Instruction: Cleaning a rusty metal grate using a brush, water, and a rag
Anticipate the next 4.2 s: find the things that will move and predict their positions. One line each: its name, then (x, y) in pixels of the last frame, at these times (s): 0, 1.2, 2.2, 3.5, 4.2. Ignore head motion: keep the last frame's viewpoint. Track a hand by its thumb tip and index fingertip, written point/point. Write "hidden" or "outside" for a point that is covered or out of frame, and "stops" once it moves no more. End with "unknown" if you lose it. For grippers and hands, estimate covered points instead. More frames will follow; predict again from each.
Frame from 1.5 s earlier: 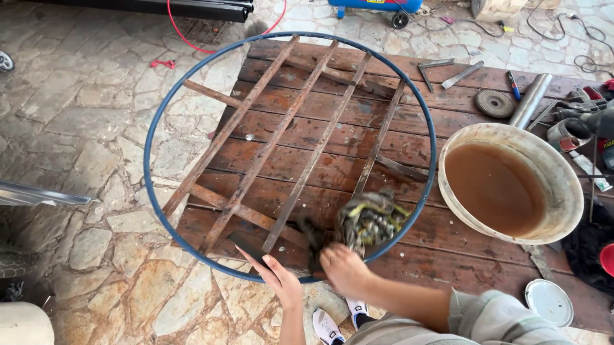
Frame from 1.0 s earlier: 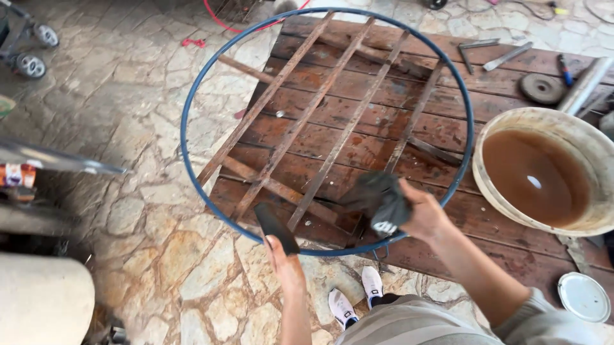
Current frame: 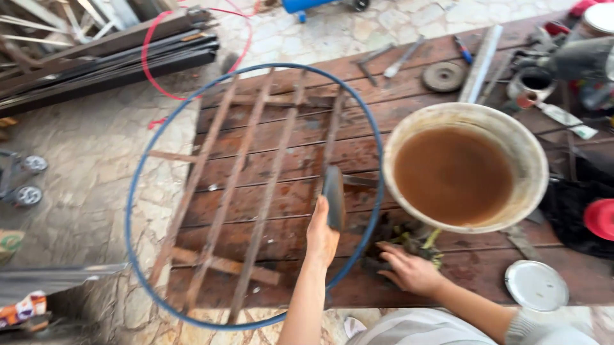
dark abrasive scrubbing pad: (334, 196) (456, 142) (326, 170) (331, 146) (344, 105)
dark gray and yellow rag: (405, 244) (413, 248) (406, 240) (415, 248) (417, 249)
left hand: (323, 199)/(334, 191) (456, 154)/(453, 140) (342, 183)/(327, 164) (339, 161)/(332, 141) (354, 117)/(344, 101)
right hand: (380, 274)/(382, 256) (383, 278)/(377, 255) (393, 279)/(383, 256) (394, 272)/(390, 267) (409, 271)/(393, 257)

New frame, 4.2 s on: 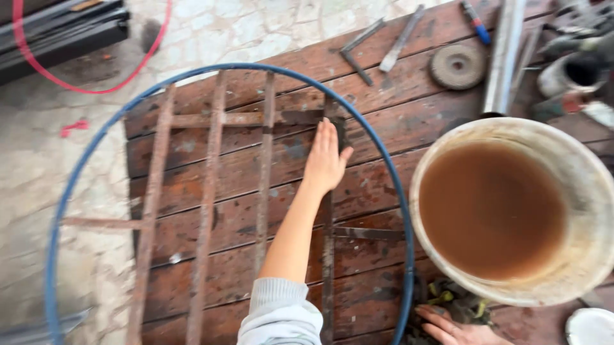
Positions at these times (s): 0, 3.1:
dark abrasive scrubbing pad: (335, 132) (335, 146)
left hand: (351, 148)/(332, 124) (348, 162)/(331, 138)

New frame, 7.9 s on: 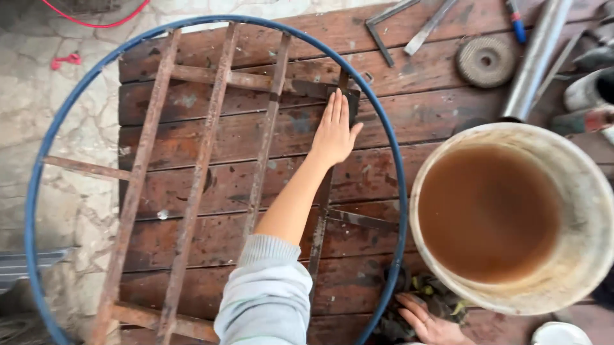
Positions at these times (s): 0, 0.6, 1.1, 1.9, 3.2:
dark abrasive scrubbing pad: (347, 103) (343, 149) (338, 223) (329, 259) (350, 153)
left hand: (363, 129)/(346, 102) (360, 172)/(342, 141) (352, 245)/(334, 211) (345, 292)/(326, 257) (363, 176)/(345, 149)

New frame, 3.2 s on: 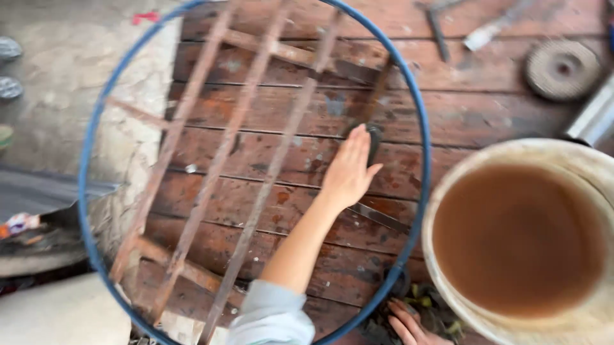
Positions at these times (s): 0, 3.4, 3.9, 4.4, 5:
dark abrasive scrubbing pad: (367, 142) (366, 128) (364, 105) (357, 131) (354, 117)
dark gray and yellow rag: (418, 309) hidden hidden (405, 302) (424, 308)
left hand: (376, 168)/(364, 137) (376, 151)/(365, 119) (374, 126)/(361, 94) (369, 149)/(355, 120) (353, 121)/(355, 105)

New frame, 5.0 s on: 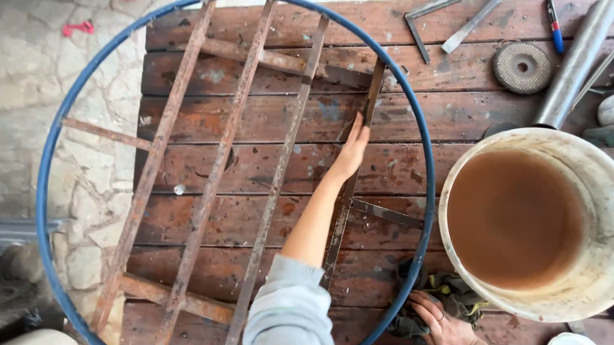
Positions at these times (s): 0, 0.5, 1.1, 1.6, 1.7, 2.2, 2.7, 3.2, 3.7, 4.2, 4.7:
dark abrasive scrubbing pad: (364, 123) (356, 126) (351, 139) (373, 126) (368, 162) (374, 145) (379, 128) (370, 171) (360, 180) (504, 172) (527, 217)
dark gray and yellow rag: (441, 299) (441, 296) (424, 315) (426, 317) (423, 315) (421, 317) (423, 316) (419, 314) (424, 311) (425, 302) (420, 296)
left hand: (367, 126)/(360, 112) (354, 129)/(356, 118) (358, 148)/(342, 145) (370, 157)/(377, 118) (369, 191)/(368, 155) (363, 163)/(350, 132) (367, 155)/(355, 137) (366, 189)/(366, 171) (371, 187)/(359, 185) (508, 209)/(508, 171) (537, 217)/(527, 211)
right hand: (418, 330)/(413, 300) (422, 318)/(409, 300) (404, 342)/(399, 314) (402, 341)/(399, 314) (403, 341)/(400, 314) (402, 344)/(399, 317) (403, 340)/(401, 314) (400, 339)/(397, 314) (404, 336)/(401, 312) (400, 331)/(400, 305) (390, 321)/(392, 317)

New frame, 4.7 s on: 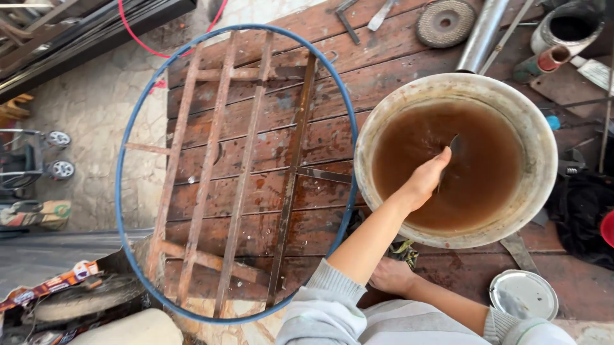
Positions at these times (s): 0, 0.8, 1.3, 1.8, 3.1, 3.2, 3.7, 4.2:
dark abrasive scrubbing pad: (450, 153) (320, 131) (314, 116) (307, 144) (305, 139) (303, 148) (309, 147) (315, 109)
dark gray and yellow rag: (395, 251) (385, 248) (388, 257) (387, 260) (384, 260) stops
left hand: (448, 149)/(459, 149) (318, 147)/(321, 129) (301, 136)/(303, 127) (292, 152)/(283, 149) (292, 162)/(287, 158) (305, 166)/(290, 162) (294, 160)/(292, 153) (301, 117)/(298, 126)
right hand: (365, 273)/(369, 271) (362, 271)/(359, 248) (368, 282)/(363, 258) (366, 283)/(360, 258) (364, 285)/(360, 259) (365, 285)/(361, 259) (367, 285)/(361, 260) (365, 287)/(360, 263)

